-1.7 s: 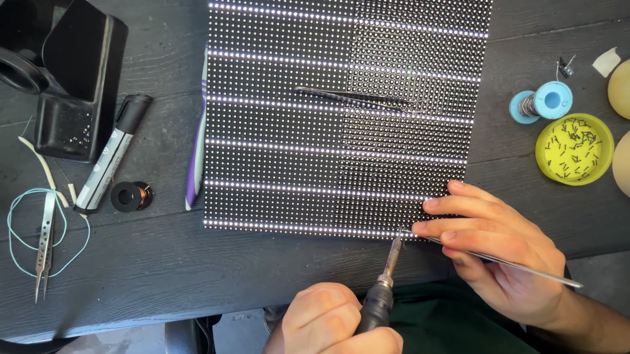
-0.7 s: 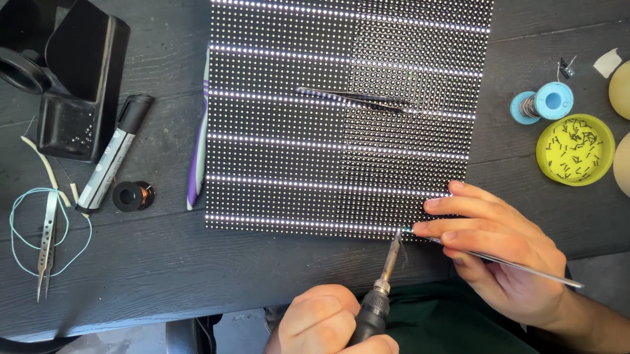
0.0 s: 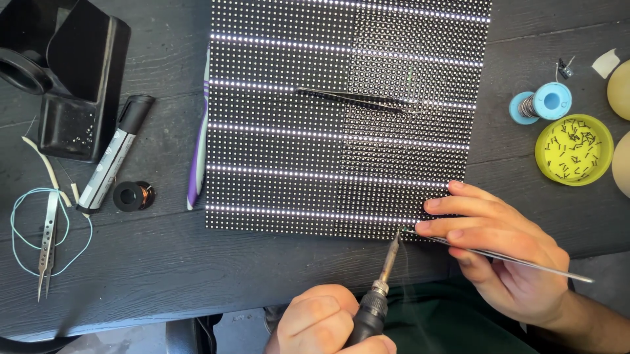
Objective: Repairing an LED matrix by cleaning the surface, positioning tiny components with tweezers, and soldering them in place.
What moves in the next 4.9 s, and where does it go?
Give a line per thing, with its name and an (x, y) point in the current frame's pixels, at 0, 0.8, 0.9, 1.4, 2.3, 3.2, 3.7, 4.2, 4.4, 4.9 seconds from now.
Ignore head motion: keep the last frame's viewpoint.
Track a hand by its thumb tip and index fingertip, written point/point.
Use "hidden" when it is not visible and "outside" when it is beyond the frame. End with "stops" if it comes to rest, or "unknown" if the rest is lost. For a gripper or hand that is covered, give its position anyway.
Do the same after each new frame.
soldering iron: (373, 305) (374, 308) (372, 309) (487, 334) outside (465, 332) (468, 323) (470, 314) (463, 307) (454, 305)
silver curved-tip tweezers: (500, 257) (497, 260) (504, 261) outside hidden (380, 219) (376, 217) (387, 217) (380, 220) (383, 224)
left hand: (361, 311)/outside (370, 312)/(381, 353) (359, 313)/outside outside outside (416, 252)/(407, 225) (416, 229)/(430, 214) (410, 237)/(407, 218) (404, 231)/(407, 213) (409, 229)/(413, 215)
right hand: (463, 252)/(451, 239) (461, 253)/(449, 240) (467, 256)/(455, 242) outside/(485, 339) (573, 320)/(602, 322) (466, 352)/(484, 351) unknown

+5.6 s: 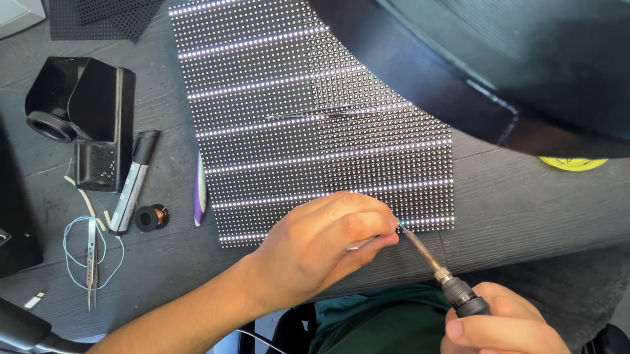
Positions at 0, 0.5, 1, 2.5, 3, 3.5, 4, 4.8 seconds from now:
soldering iron: (464, 298) (456, 303) (453, 302) (450, 303) (449, 303) (449, 304) (448, 303) (480, 311)
right hand: (458, 329)/(457, 335) (443, 343)/(452, 341) (439, 333)/(442, 331) (432, 344)/(434, 336) (434, 348)/(436, 337) (431, 347)/(439, 341) (429, 344)/(431, 338) (460, 341)/(448, 347)

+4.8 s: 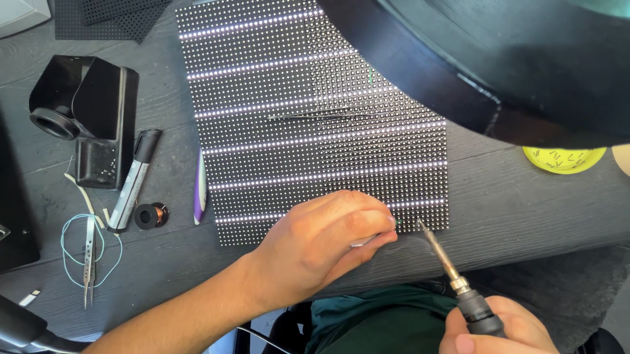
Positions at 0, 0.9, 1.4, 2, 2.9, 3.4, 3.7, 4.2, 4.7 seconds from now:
soldering iron: (478, 312) (483, 311) (473, 295) (502, 313) outside outside outside outside outside
silver curved-tip tweezers: (364, 240) (351, 199) (361, 209) (298, 171) (243, 95) (248, 108) stops
left hand: (391, 236)/(389, 228) (379, 235)/(383, 220) (378, 247)/(381, 232) (321, 212)/(340, 207) (217, 160)/(197, 154) outside outside outside outside
right hand: (458, 342)/(447, 347) (464, 341)/outside (478, 337)/(465, 308) (496, 333)/(499, 317) outside/(563, 330) outside outside outside (546, 162)/outside

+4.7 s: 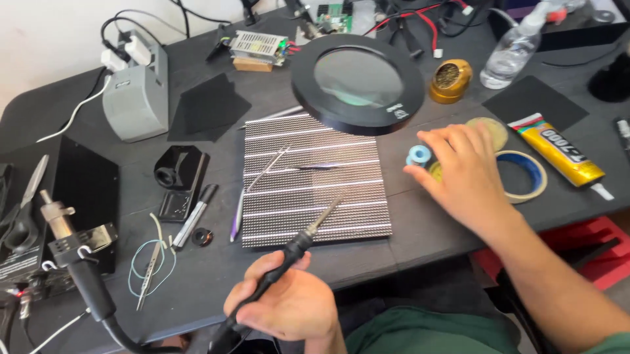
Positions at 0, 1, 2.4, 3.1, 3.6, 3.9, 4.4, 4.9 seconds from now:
soldering iron: (292, 253) (323, 251) (330, 248) stops
blue solder wire spool: (418, 156) (417, 235) (415, 240) (415, 239) stops
left hand: (240, 319)/(248, 287) (279, 262)/(282, 256) (287, 257)/(290, 249) stops
right hand: (407, 171)/(422, 137) (401, 232)/(402, 213) (402, 241)/(404, 221) stops

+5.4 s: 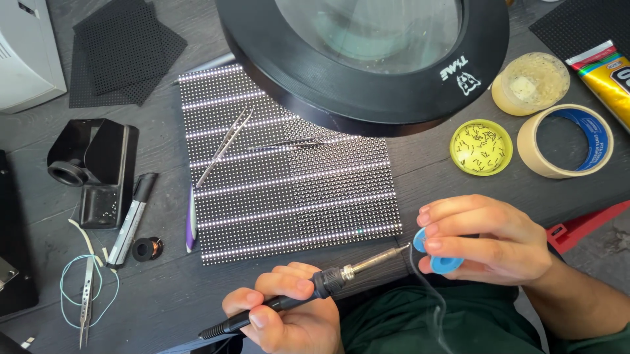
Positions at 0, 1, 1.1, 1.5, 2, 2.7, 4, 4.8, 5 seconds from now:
soldering iron: (319, 285) (294, 314) (300, 321) outside outside outside (293, 296) (315, 283) (317, 285)
blue solder wire spool: (438, 251) (414, 154) (414, 154) (414, 154) (414, 154) (414, 154) (424, 176) (434, 255) (433, 257)
gold tip cleaner with brass wool: hidden (518, 1) (508, 11) (500, 10) (523, 198) (514, 256) (422, 110) hidden hidden
left hand: (255, 311)/(259, 299) outside/(243, 343) outside/(251, 345) outside (491, 344)/outside (458, 335)/outside (250, 329)/(244, 323) (264, 310)/(260, 300) (265, 312)/(262, 305)
right hand: (424, 269)/(431, 244) (420, 124)/(438, 94) (466, 43)/outside (475, 56)/outside (471, 214)/(477, 141) (468, 258)/(465, 214) (418, 182)/(408, 162) (420, 278)/(438, 247) (425, 278)/(440, 254)

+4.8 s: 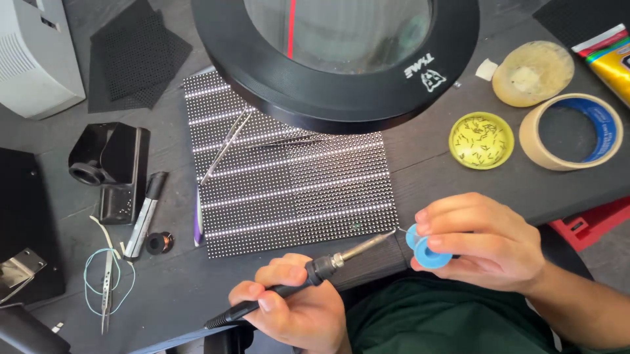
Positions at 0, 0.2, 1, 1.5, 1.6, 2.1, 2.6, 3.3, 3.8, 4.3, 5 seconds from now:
soldering iron: (313, 272) (315, 275) (319, 276) (320, 276) (320, 276) (320, 276) (320, 276) (322, 277) (321, 277) (299, 287) (221, 345)
blue solder wire spool: (427, 246) (427, 248) (435, 250) (434, 250) (433, 250) (433, 250) (434, 250) (435, 249) (435, 249) (427, 186) hidden
left hand: (263, 297)/(261, 287) (264, 299)/(262, 292) (270, 301)/(270, 292) (271, 302)/(266, 292) (270, 300)/(269, 292) (271, 302)/(267, 291) (272, 302)/(268, 292) (274, 302)/(269, 294) (273, 303)/(268, 294) (261, 321)/(247, 312) outside
right hand: (414, 268)/(430, 238) (419, 269)/(433, 244) (426, 272)/(439, 248) (425, 272)/(438, 247) (425, 272)/(438, 247) (427, 271)/(436, 248) (426, 271)/(438, 249) (425, 271)/(438, 247) (425, 267)/(441, 247) (426, 192)/(420, 168) (250, 213)/(230, 198)

